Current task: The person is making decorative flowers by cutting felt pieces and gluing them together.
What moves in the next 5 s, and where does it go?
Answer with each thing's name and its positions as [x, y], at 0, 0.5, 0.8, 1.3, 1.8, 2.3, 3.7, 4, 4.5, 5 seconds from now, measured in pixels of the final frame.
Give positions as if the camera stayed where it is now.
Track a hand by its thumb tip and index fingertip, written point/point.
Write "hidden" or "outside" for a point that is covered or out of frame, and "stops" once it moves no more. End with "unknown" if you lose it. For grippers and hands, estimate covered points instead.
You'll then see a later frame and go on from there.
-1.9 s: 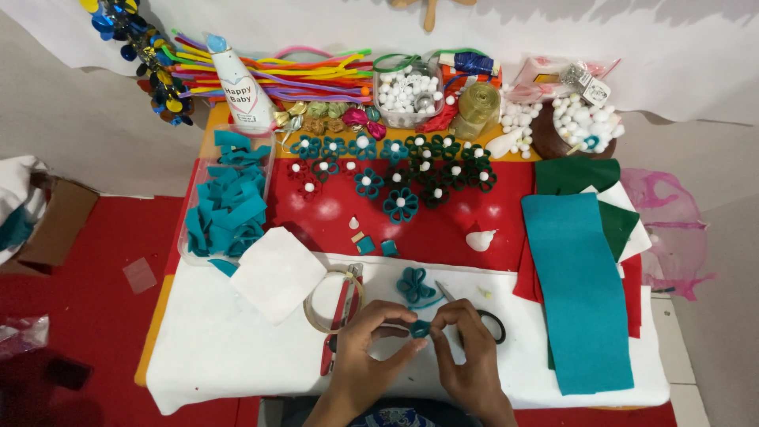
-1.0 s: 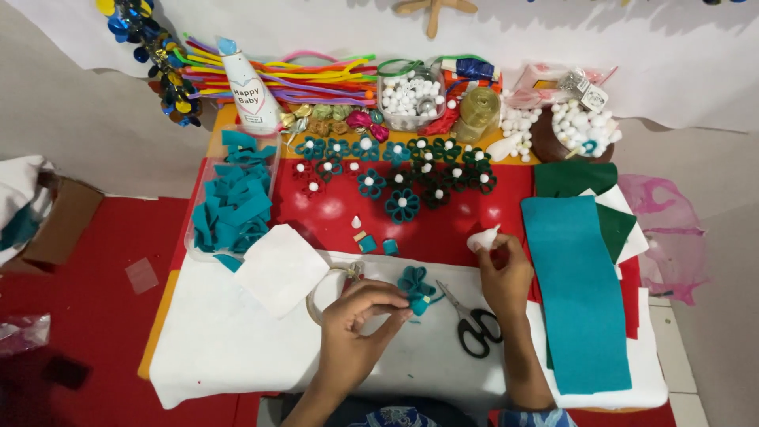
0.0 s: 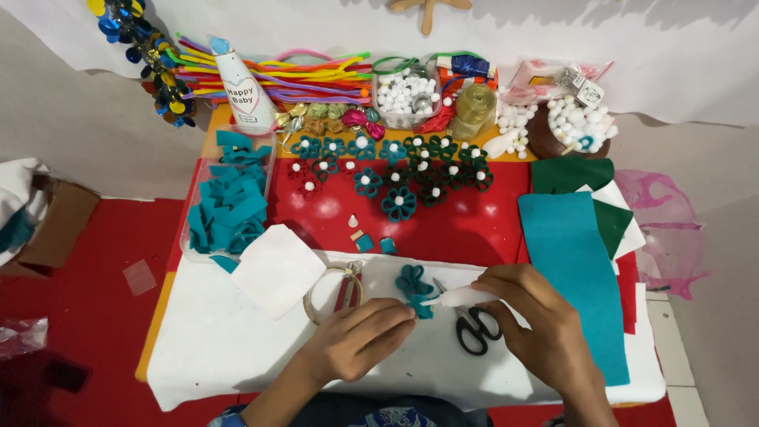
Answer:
small white glue bottle: [463, 297] [469, 302] [470, 302] [478, 296] [470, 300] [478, 291] [494, 267] [483, 227] [475, 228] [475, 228]
teal felt petal: [421, 307] [422, 310] [424, 310] [424, 307] [426, 308] [424, 304] [420, 291] [413, 297] [421, 294] [428, 291]
left hand: [410, 327]/[409, 323] [412, 328]/[410, 322] [411, 326]/[408, 320] [415, 320]/[409, 317] [412, 323]/[413, 316] [412, 318]/[412, 313] [413, 297]/[411, 290] [412, 295]/[410, 292] [415, 294]/[411, 298] [422, 289]/[414, 300]
right hand: [485, 302]/[476, 285] [489, 305]/[483, 290] [494, 305]/[484, 294] [494, 302]/[491, 286] [492, 301]/[483, 294] [488, 299]/[487, 283] [493, 282]/[499, 266] [480, 232]/[491, 228] [476, 275]/[477, 270] [429, 293]/[433, 289]

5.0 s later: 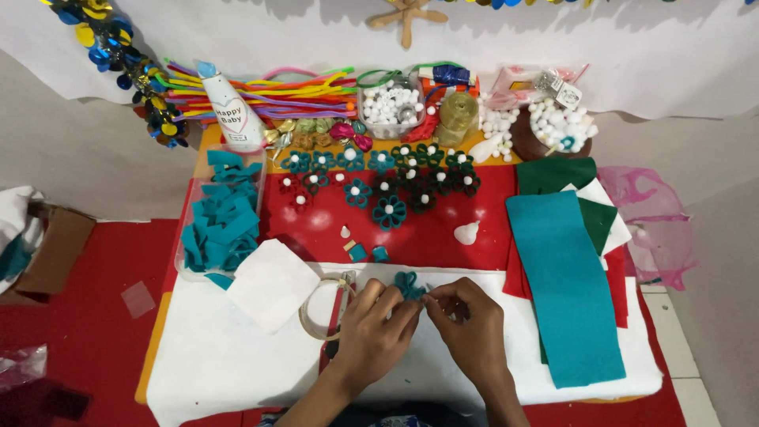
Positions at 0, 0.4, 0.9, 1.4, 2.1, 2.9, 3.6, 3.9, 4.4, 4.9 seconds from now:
black-handled scissors: [463, 323] [463, 323] [463, 323] [463, 323] [463, 323] [463, 323] [462, 323] [475, 334] [492, 292] [456, 281]
teal felt petal: [423, 299] [421, 297] [442, 280] [430, 279] [415, 278] hidden hidden hidden hidden hidden
left hand: [417, 297]/[410, 308] [415, 295]/[417, 299] [415, 306]/[407, 278] [409, 311]/[403, 269] [404, 305]/[404, 270] stops
right hand: [425, 300]/[429, 297] [426, 297]/[429, 294] [453, 276]/[453, 278] [443, 276]/[434, 272] [426, 279]/[417, 275] [432, 288]/[425, 277] [465, 356]/[481, 322] [485, 374]/[495, 341] [515, 312]/[505, 283] [493, 292]/[480, 283]

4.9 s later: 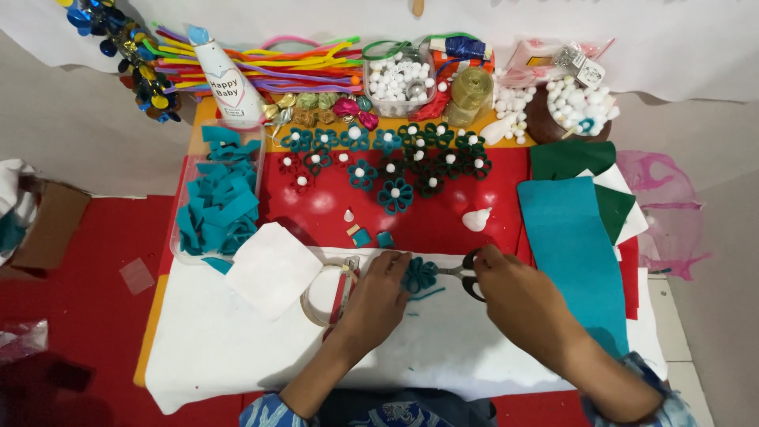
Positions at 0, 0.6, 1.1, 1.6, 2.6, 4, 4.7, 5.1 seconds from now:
black-handled scissors: [465, 273] hidden hidden hidden hidden [463, 272] [477, 282] [477, 282]
left hand: [405, 290]/[411, 255] [410, 290]/[413, 257] [409, 290]/[412, 257] [408, 289]/[413, 258] [417, 292]/[419, 256] [392, 278]/[406, 254] [405, 290]/[417, 251] [408, 293]/[417, 253]
right hand: [499, 281]/[485, 271] [444, 277]/[433, 272] [451, 274]/[441, 269] [426, 271]/[421, 259] [450, 268]/[445, 264] [463, 282]/[457, 281] [430, 277]/[430, 273] [448, 281]/[443, 247]

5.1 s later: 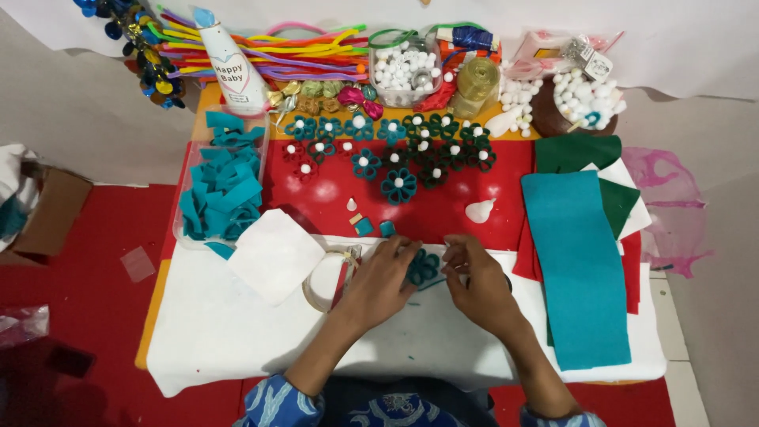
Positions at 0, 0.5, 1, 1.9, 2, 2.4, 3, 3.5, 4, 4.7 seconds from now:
left hand: [411, 284]/[421, 244] [411, 283]/[422, 246] [409, 283]/[419, 243] [407, 276]/[412, 260] [411, 274]/[414, 260] [413, 272]/[417, 262] [403, 289]/[415, 244] [411, 282]/[420, 246] [344, 232]/[360, 211] [382, 313]/[384, 292]
right hand: [451, 272]/[447, 239] [433, 284]/[422, 252] [440, 283]/[430, 256] [446, 273]/[437, 261] [440, 275]/[434, 262] [433, 272]/[425, 266] [448, 283]/[436, 257] [438, 283]/[426, 254] [463, 282]/[462, 266] [531, 119]/[522, 102]

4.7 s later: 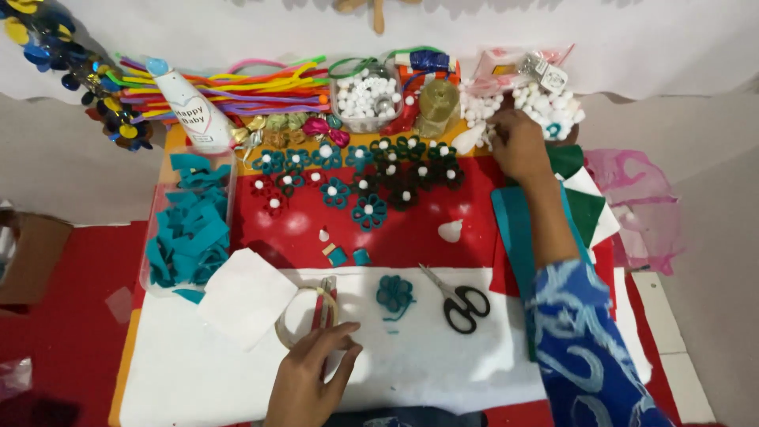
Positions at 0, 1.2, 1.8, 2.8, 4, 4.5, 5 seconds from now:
small white glue bottle: [449, 231] [449, 231] [452, 235] [446, 270] [447, 278] [447, 279] [468, 271]
white pom-pom: hidden [432, 271] [391, 281] [398, 282] [402, 286] stops
left hand: [357, 350]/[358, 327] [407, 319]/[398, 286] [390, 291]/[390, 273] [396, 293]/[394, 275] [399, 293]/[398, 280] [398, 293]/[396, 281] [394, 294]/[392, 285]
right hand: [498, 138]/[487, 122] [436, 281]/[439, 265] [445, 258]/[465, 229] [476, 269]/[460, 260] [482, 273]/[466, 269] [479, 277]/[464, 270] [479, 280]/[479, 266]

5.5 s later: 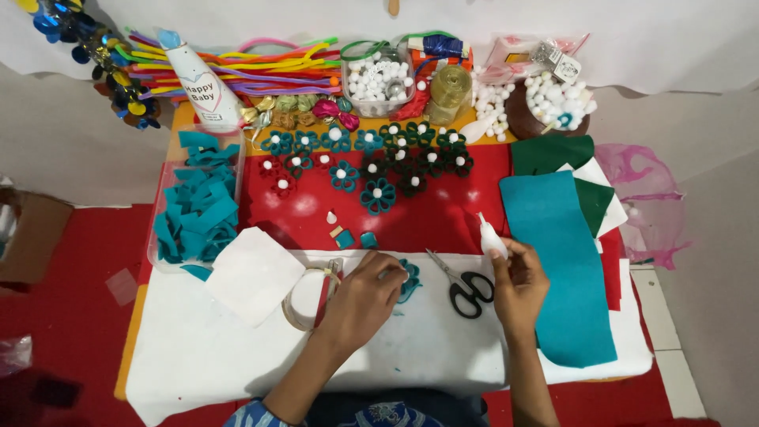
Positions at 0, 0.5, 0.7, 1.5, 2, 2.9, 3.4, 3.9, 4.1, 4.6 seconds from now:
small white glue bottle: [491, 240] [488, 243] [488, 243] [471, 194] [459, 200] [441, 214] [489, 186] stops
left hand: [397, 278]/[405, 280] [396, 283]/[401, 285] [399, 286]/[404, 283] [394, 299]/[389, 256] [389, 294]/[392, 259] [376, 304]/[374, 260] [368, 306]/[365, 265] [387, 300]/[390, 258] [392, 297]/[397, 260] [393, 297]/[394, 258]
right hand: [495, 250]/[499, 240] [491, 254]/[496, 243] [491, 256]/[496, 245] [468, 202]/[480, 202] [430, 296]/[430, 271] [455, 213]/[438, 202] [476, 198]/[492, 192] [437, 292]/[439, 274] [413, 298]/[421, 275] [414, 298]/[418, 277]

